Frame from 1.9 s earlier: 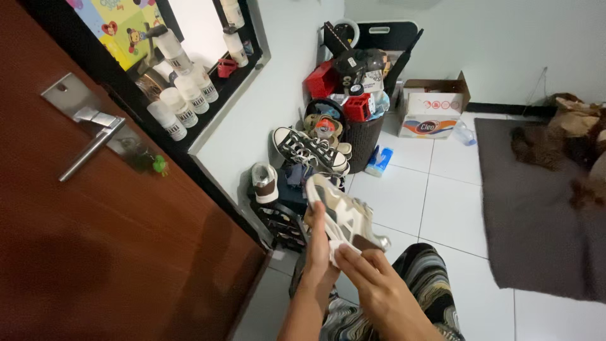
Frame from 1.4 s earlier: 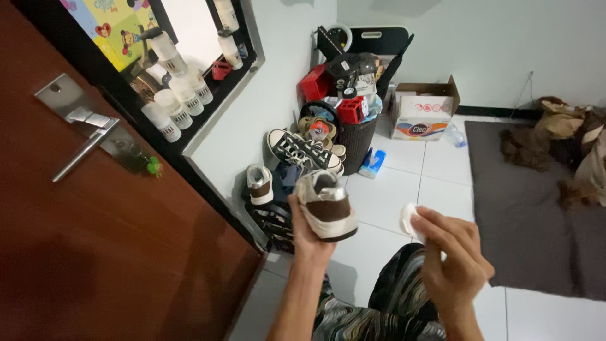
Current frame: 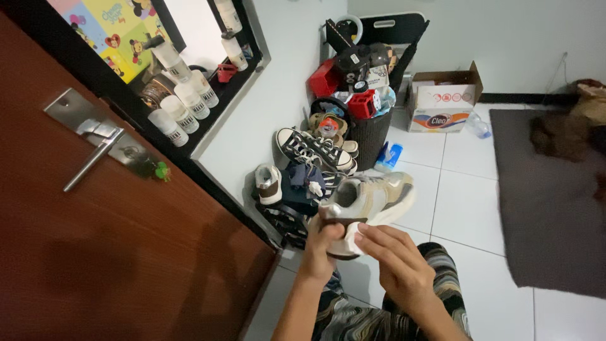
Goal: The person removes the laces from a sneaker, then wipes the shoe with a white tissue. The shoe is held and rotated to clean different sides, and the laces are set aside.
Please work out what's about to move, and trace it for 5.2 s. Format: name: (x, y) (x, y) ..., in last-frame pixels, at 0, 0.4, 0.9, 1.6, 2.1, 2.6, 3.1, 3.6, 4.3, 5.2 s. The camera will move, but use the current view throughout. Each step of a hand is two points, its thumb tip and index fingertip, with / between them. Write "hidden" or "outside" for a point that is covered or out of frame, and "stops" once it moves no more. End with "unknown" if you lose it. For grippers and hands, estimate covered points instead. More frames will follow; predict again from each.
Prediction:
beige and white sneaker with brown heel: (367, 207) (369, 209) (365, 206) (361, 206) (357, 207) (357, 217) (356, 223) (346, 211) (352, 216) (356, 218)
white tissue: (353, 238) (411, 198) (389, 217) (392, 210) (407, 189) (417, 184) (409, 188) (378, 223) (409, 211) (414, 231)
left hand: (342, 228)/(351, 211) (330, 222)/(340, 205) (332, 226)/(334, 198) (330, 233)/(327, 199) (326, 230)/(323, 200) (314, 239)/(320, 210) (320, 252)/(320, 219) (314, 243)/(311, 211) (323, 244)/(320, 213) (325, 243)/(323, 214)
right hand: (382, 247)/(366, 236) (427, 212)/(410, 205) (415, 219)/(399, 210) (416, 220)/(393, 211) (437, 205)/(421, 198) (439, 193)/(425, 183) (413, 209)/(412, 194) (401, 238)/(390, 218) (421, 204)/(418, 198) (422, 222)/(412, 224)

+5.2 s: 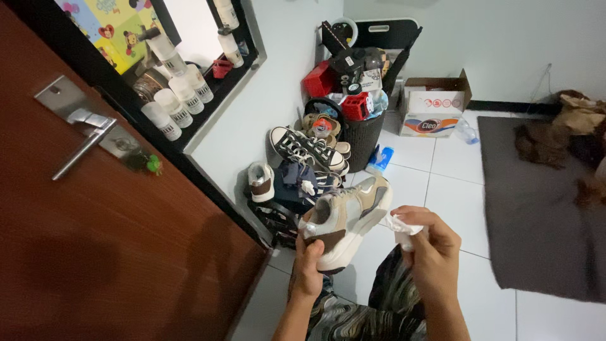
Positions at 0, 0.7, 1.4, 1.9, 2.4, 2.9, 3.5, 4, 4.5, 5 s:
beige and white sneaker with brown heel: (347, 218) (343, 226) (338, 225) (346, 217) (343, 215) (340, 212) (340, 208) (326, 205) (327, 216) (325, 230)
white tissue: (402, 230) (396, 232) (369, 220) (388, 195) (380, 192) (401, 187) (384, 204) (319, 272) (333, 255) (386, 174)
left hand: (316, 241)/(314, 213) (312, 249)/(311, 221) (313, 250)/(311, 217) (319, 247)/(314, 211) (314, 244)/(311, 213) (314, 240)/(311, 210) (314, 241)/(309, 211) (305, 238)/(305, 211) (300, 244)/(306, 225) (285, 253)/(306, 241)
right hand: (409, 222)/(400, 223) (396, 244)/(401, 219) (375, 227)/(370, 220) (396, 209)/(394, 202) (390, 207)/(386, 198) (415, 196)/(410, 185) (390, 219)/(384, 204) (344, 274)/(331, 267) (350, 264)/(340, 255) (402, 184)/(393, 176)

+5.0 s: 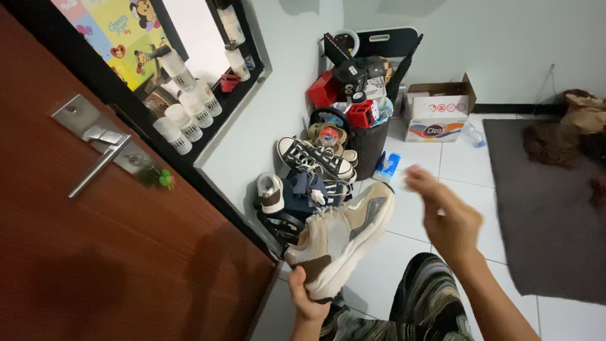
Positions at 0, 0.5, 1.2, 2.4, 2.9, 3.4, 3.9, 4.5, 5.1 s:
beige and white sneaker with brown heel: (339, 239) (338, 239) (346, 234) (343, 225) (346, 248) (340, 255) (361, 262) (353, 245) (347, 232)
white tissue: (402, 179) (369, 235) (371, 240) (349, 266) (381, 233) (398, 241) (413, 243) (424, 232) (369, 265)
left hand: (300, 264)/(320, 251) (309, 274)/(306, 243) (326, 269)/(315, 234) (333, 252)/(335, 234) (358, 263)/(338, 244) (342, 248)/(325, 244) (360, 254)/(347, 241) (346, 251)/(336, 235) (334, 249)/(325, 227)
right hand: (420, 189)/(410, 181) (392, 244)/(375, 232) (383, 259)/(372, 241) (374, 273)/(359, 264) (393, 242)/(387, 228) (411, 244)/(403, 232) (409, 241)/(406, 228) (418, 235)/(438, 212) (357, 260)/(359, 251)

